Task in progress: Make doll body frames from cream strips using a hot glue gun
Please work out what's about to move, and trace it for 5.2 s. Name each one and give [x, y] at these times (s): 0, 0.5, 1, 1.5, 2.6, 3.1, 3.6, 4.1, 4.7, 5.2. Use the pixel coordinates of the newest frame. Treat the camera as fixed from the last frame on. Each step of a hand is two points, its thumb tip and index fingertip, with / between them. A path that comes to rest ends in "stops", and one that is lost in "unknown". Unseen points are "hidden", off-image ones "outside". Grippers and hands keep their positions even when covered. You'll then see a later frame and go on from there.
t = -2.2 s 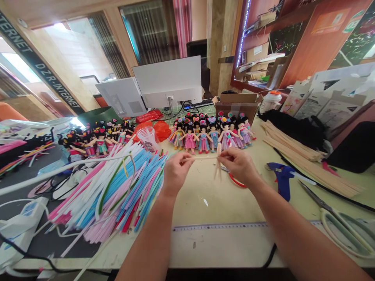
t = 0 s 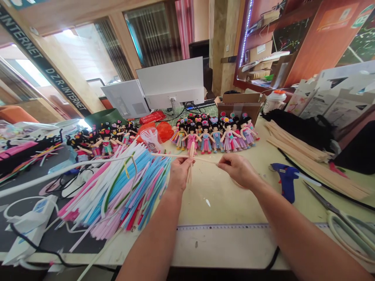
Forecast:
cream strip doll body frame: [191, 159] [202, 165] [212, 169] [213, 170] [202, 163] [206, 163] [206, 164] [205, 163] [208, 165] [201, 162]
left hand: [195, 156]/[192, 158] [207, 163]/[203, 165] [218, 169]/[214, 172] [219, 172]/[215, 172] [205, 162]/[205, 163] [210, 164]/[211, 165] [207, 162]/[207, 167] [209, 161]/[207, 165] [211, 162]/[212, 168] [205, 161]/[203, 165]
right hand: [218, 165]/[221, 169] [222, 155]/[220, 156] [213, 163]/[216, 167] [215, 158]/[220, 164] [206, 167]/[207, 168] [207, 163]/[210, 167] [207, 164]/[213, 169] [205, 163]/[210, 166] [207, 163]/[209, 165] [209, 164]/[211, 159]

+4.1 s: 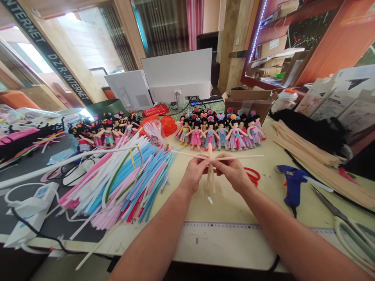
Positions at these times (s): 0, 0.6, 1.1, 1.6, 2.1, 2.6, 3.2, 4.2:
cream strip doll body frame: [210, 160] [213, 162] [206, 159] [202, 159] stops
left hand: [215, 158]/[212, 162] [217, 159]/[217, 165] [210, 157]/[208, 161] [203, 159]/[201, 162] [204, 160]/[200, 162] [203, 159]/[200, 161] [206, 158]/[201, 160] [209, 160]/[202, 160]
right hand: [210, 160]/[215, 164] [213, 160]/[214, 162] [214, 161]/[216, 156] [218, 169]/[215, 167] [215, 176]/[212, 175] [215, 177]/[214, 176] [213, 167]/[217, 171] [214, 166]/[219, 169]

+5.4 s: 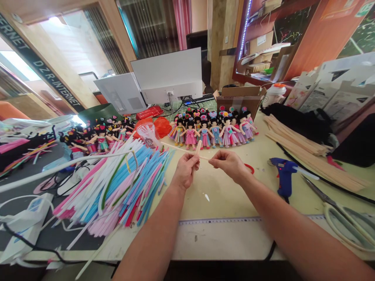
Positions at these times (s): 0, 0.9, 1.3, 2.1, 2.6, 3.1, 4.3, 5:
right hand: [209, 161]/[214, 163] [210, 159]/[211, 162] [211, 159]/[212, 163] [211, 159]/[212, 162] [212, 158]/[214, 163] [211, 158]/[215, 163] [212, 158]/[214, 162] [212, 153]/[209, 160]

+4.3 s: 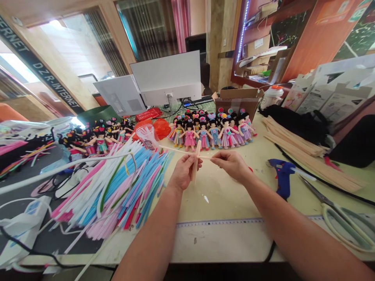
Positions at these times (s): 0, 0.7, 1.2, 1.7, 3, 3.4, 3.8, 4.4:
blue hot glue gun: [283, 173] [283, 173] [283, 173] [283, 173] [286, 170] [244, 148] [221, 164] hidden
left hand: [198, 154]/[197, 159] [201, 156]/[198, 161] [207, 159]/[204, 162] [201, 154]/[196, 157] [203, 161]/[200, 159] [196, 160]/[193, 158] stops
right hand: [211, 160]/[212, 163] [211, 155]/[208, 162] [206, 161]/[207, 167] [208, 160]/[208, 165] [273, 169]/[278, 175] [241, 153]/[238, 149] [213, 169]/[214, 169] unknown

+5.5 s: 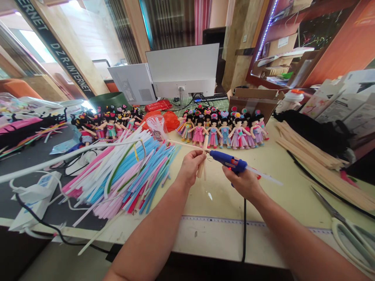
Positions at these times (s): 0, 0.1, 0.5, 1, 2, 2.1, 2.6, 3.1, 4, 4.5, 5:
cream strip doll body frame: [204, 151] [204, 151] [204, 151] [204, 151] [204, 151] [204, 151] [203, 152] [202, 150] [216, 158] [218, 160] [220, 162]
blue hot glue gun: [231, 164] [231, 164] [231, 164] [232, 164] [232, 164] [232, 164] [231, 164] [280, 163] [285, 171] [289, 176] [289, 176]
left hand: [209, 154]/[205, 155] [209, 154]/[206, 155] [209, 154]/[206, 155] [209, 154]/[206, 155] [209, 154]/[205, 154] [209, 154]/[205, 154] [209, 154]/[205, 154] [206, 154]/[202, 153] [220, 163]/[215, 161] [223, 164]/[218, 163] [224, 166]/[219, 164]
right hand: [223, 167]/[226, 171] [222, 167]/[227, 172] [222, 167]/[226, 171] [222, 167]/[225, 171] [222, 167]/[225, 171] [222, 167]/[225, 171] [222, 168]/[228, 175] [266, 163]/[271, 171] [253, 168]/[250, 170] [221, 162]/[224, 164] [220, 162]/[225, 165]

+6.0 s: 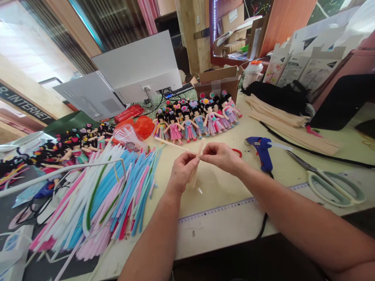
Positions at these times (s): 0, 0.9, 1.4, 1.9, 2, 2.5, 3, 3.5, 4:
cream strip doll body frame: [198, 156] [195, 157] [195, 156] [190, 155] [190, 154] [189, 154] [198, 157] stops
left hand: [201, 159]/[198, 160] [199, 157]/[197, 159] [199, 157]/[196, 161] [195, 156]/[191, 160] [194, 156]/[191, 159] [194, 155]/[191, 159] [201, 159]/[198, 162] stops

